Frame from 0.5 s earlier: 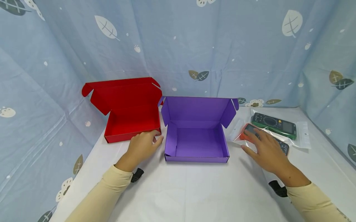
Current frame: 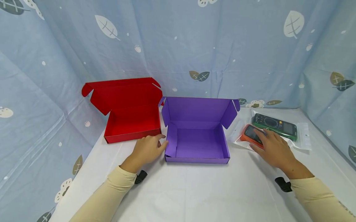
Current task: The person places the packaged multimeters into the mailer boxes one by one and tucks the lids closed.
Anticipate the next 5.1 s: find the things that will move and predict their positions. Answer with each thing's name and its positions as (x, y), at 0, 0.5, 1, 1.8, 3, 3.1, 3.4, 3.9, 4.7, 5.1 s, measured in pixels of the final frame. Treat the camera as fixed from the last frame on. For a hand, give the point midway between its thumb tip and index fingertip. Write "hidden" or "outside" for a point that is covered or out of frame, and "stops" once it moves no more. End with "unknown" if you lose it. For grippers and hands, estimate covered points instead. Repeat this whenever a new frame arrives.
orange multimeter in clear plastic bag: (265, 141) (264, 141) (264, 141) (263, 142) (265, 146) (265, 147) (265, 147) (259, 149) (250, 150) (243, 149)
right hand: (253, 139) (255, 139) (254, 139) (254, 141) (256, 148) (256, 148) (257, 149) (251, 152) (242, 154) (235, 152)

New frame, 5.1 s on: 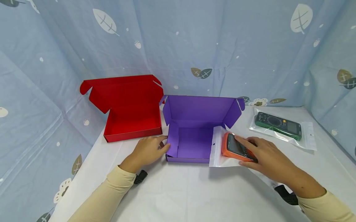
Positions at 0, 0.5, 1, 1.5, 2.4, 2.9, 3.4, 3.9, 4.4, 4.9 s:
orange multimeter in clear plastic bag: (248, 149) (232, 148) (223, 146) (215, 144) (208, 140) (205, 141) (205, 139) stops
right hand: (238, 152) (223, 151) (214, 149) (206, 148) (199, 144) (196, 144) (196, 142) (196, 140) stops

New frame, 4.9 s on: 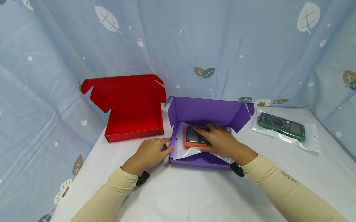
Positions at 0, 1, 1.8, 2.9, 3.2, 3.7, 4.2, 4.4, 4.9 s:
right hand: (196, 141) (196, 143) (195, 144) (195, 144) (201, 141) (215, 138) (231, 130) (240, 127) (251, 119)

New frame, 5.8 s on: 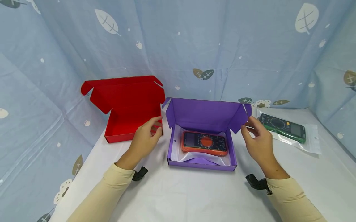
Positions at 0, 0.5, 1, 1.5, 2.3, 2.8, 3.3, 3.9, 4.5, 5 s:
left hand: (161, 123) (166, 122) (168, 124) (170, 125) (169, 125) (168, 124) (168, 124) (167, 127) (165, 124) (162, 127)
right hand: (243, 120) (242, 121) (240, 121) (239, 121) (237, 122) (237, 126) (237, 126) (235, 129) (241, 127) (241, 128)

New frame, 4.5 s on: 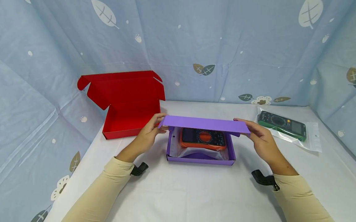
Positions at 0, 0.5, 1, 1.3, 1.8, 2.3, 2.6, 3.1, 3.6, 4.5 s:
left hand: (164, 121) (161, 123) (160, 119) (162, 121) (166, 129) (169, 138) (169, 141) (169, 140) (170, 140) (170, 143)
right hand: (241, 125) (242, 125) (241, 127) (241, 129) (239, 135) (233, 145) (232, 146) (229, 145) (227, 143) (226, 146)

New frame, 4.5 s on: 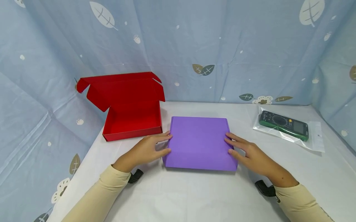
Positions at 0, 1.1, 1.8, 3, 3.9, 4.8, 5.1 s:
left hand: (170, 145) (170, 147) (169, 159) stops

